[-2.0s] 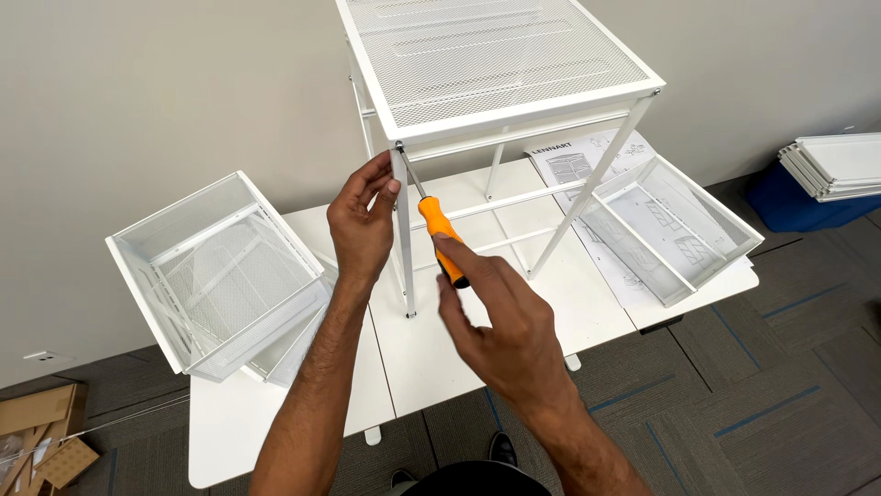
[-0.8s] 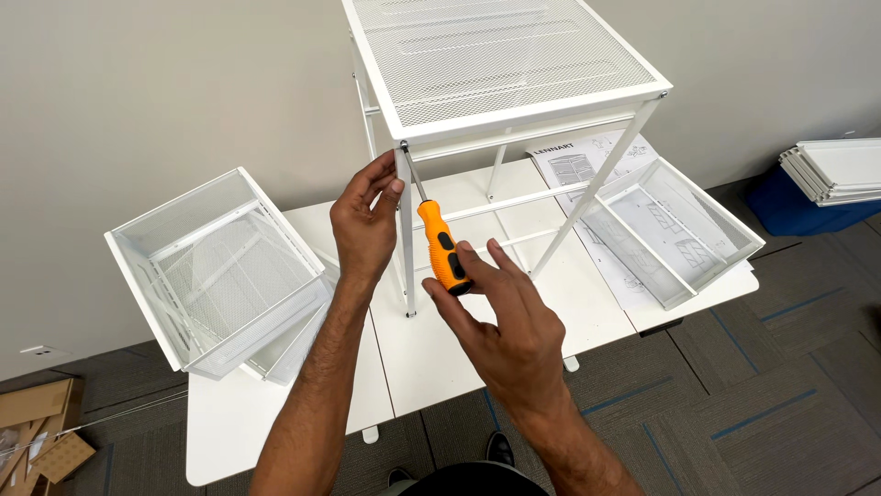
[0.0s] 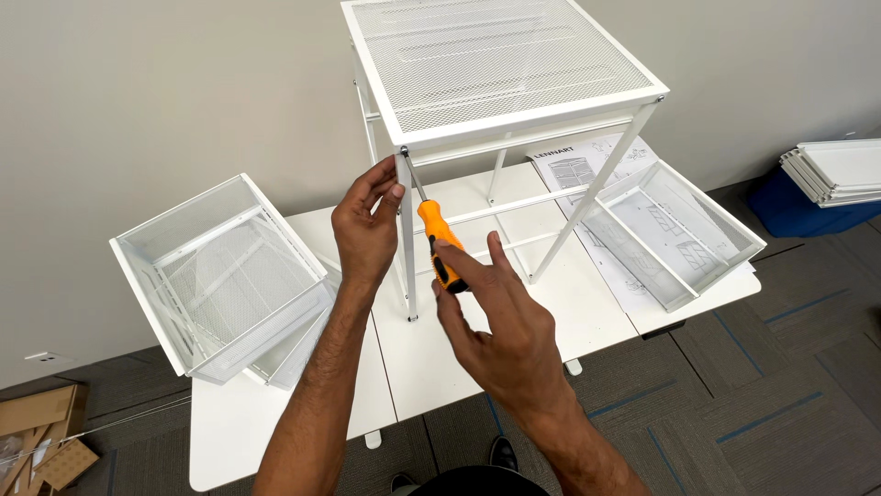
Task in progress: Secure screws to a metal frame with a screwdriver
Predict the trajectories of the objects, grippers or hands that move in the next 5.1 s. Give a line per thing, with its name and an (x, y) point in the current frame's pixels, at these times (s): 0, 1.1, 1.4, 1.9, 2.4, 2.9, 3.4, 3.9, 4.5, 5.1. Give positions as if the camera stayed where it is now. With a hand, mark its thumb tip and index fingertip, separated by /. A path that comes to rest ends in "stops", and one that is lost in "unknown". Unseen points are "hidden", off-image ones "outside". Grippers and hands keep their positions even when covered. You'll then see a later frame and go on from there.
right hand: (438, 282)/(444, 253) (435, 282)/(462, 240) (437, 273)/(466, 244) (443, 277)/(452, 248) (450, 261)/(478, 215) (435, 287)/(439, 249) (444, 260)/(473, 206) (445, 282)/(441, 237) (445, 264)/(445, 243) (448, 264)/(470, 229)

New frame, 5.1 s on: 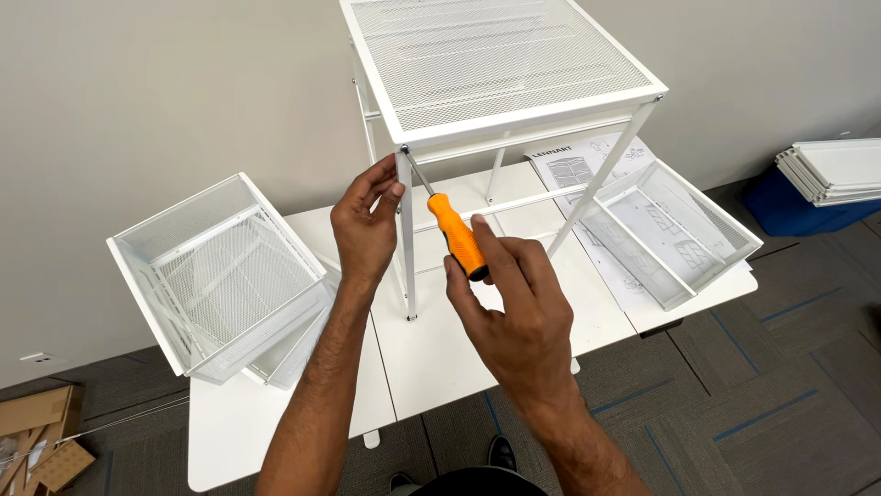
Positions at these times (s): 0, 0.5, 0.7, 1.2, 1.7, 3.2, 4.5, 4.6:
orange-handled screwdriver: (446, 216) (433, 218) (439, 217) (451, 213) (433, 218) (452, 206) (581, 301) (581, 298)
white metal frame with mesh top: (486, 142) (487, 142) (486, 142) (487, 142) (486, 142) (485, 141) (457, 181) (454, 182)
left hand: (398, 184)/(389, 156) (398, 184)/(389, 155) (398, 185)/(389, 156) (399, 184)/(390, 156) (397, 183)/(388, 156) (397, 184)/(388, 156) (407, 232)/(380, 212) (411, 236)/(381, 217)
right hand: (449, 262)/(471, 227) (434, 276)/(430, 240) (445, 270)/(449, 236) (457, 245)/(477, 214) (442, 272)/(435, 234) (451, 237)/(484, 214) (577, 320)/(586, 314) (581, 315)/(588, 306)

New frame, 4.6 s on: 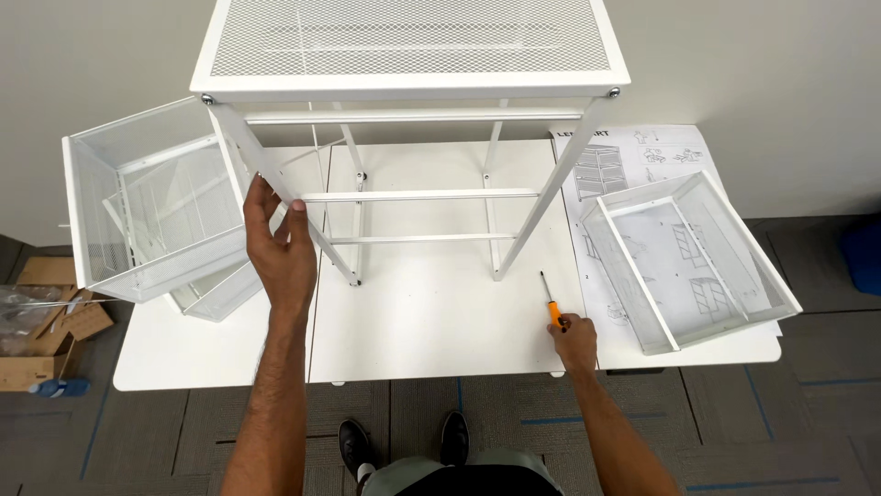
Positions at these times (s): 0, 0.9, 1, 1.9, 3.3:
white metal frame with mesh top: (420, 145) (421, 141) (419, 142) (437, 129) (345, 184)
left hand: (294, 202)/(257, 172) (308, 215)/(290, 193) (299, 206)/(283, 182) (452, 280)/(445, 265) (538, 369)/(538, 357)
right hand: (548, 325)/(562, 317) (514, 244)/(514, 230) (508, 254)/(508, 246) (546, 148)/(558, 131) (762, 365)/(746, 360)

